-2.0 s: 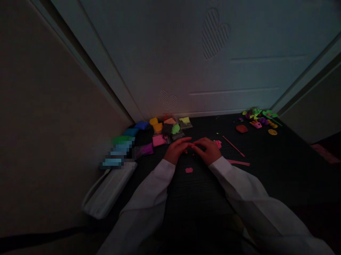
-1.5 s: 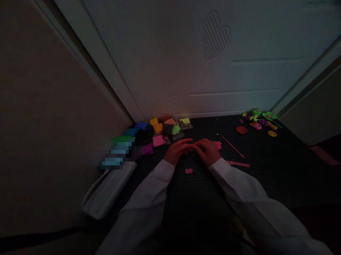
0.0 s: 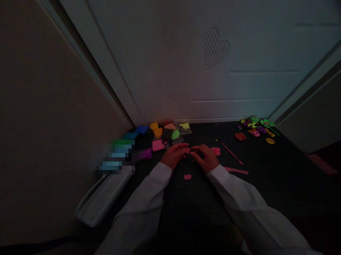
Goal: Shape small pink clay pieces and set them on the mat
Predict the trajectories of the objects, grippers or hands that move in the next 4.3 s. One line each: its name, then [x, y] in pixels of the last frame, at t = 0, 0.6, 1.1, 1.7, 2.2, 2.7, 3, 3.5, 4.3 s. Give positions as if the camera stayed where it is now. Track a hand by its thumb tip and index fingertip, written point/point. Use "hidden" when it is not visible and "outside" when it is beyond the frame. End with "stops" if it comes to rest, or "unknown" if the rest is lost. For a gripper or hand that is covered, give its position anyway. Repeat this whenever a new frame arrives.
left hand: [186, 150]/[188, 145] [187, 151]/[185, 143] [184, 149]/[181, 143] [185, 149]/[182, 144] [186, 151]/[181, 145] [185, 149]/[180, 144] [186, 150]/[182, 145] [189, 154]/[188, 149] [190, 154]/[188, 148]

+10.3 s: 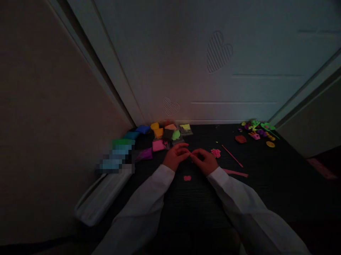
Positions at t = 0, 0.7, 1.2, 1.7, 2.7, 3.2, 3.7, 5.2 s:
left hand: [190, 155]/[188, 145] [190, 155]/[188, 146] [190, 155]/[189, 146] [190, 155]/[189, 147] [190, 155]/[189, 147] [189, 154]/[189, 145] [191, 155]/[191, 153] [191, 155]/[189, 154]
right hand: [192, 156]/[191, 155] [192, 156]/[191, 156] [192, 156]/[191, 156] [192, 156]/[191, 156] [192, 156]/[191, 156] [192, 156]/[192, 155] [193, 154]/[194, 154] [195, 153]/[193, 149]

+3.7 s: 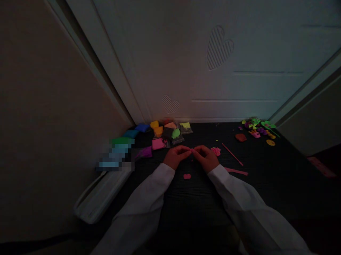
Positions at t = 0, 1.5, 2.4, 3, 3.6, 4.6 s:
left hand: [191, 153]/[191, 151] [191, 153]/[189, 152] [191, 154]/[191, 152] [186, 148]/[188, 146] [186, 149]/[189, 146] [191, 156]/[192, 153]
right hand: [193, 152]/[194, 152] [195, 151]/[193, 147] [194, 152]/[193, 152] [193, 152]/[192, 151] [194, 153]/[194, 152] [203, 146]/[200, 144]

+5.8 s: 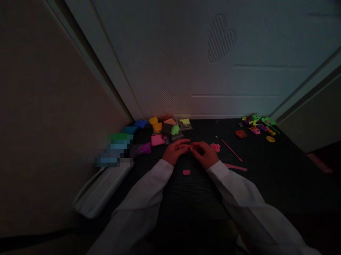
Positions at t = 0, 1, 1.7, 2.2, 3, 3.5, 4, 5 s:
small pink clay piece: [190, 147] [189, 147] [190, 146] [190, 147] [190, 148] [189, 147] [191, 146] [196, 148]
right hand: [193, 150]/[191, 144] [194, 147]/[192, 146] [191, 150]/[189, 146] [192, 149]/[190, 146] [191, 150]/[190, 146] [192, 148]/[190, 148] [195, 145]/[193, 143] [197, 148]/[198, 147]

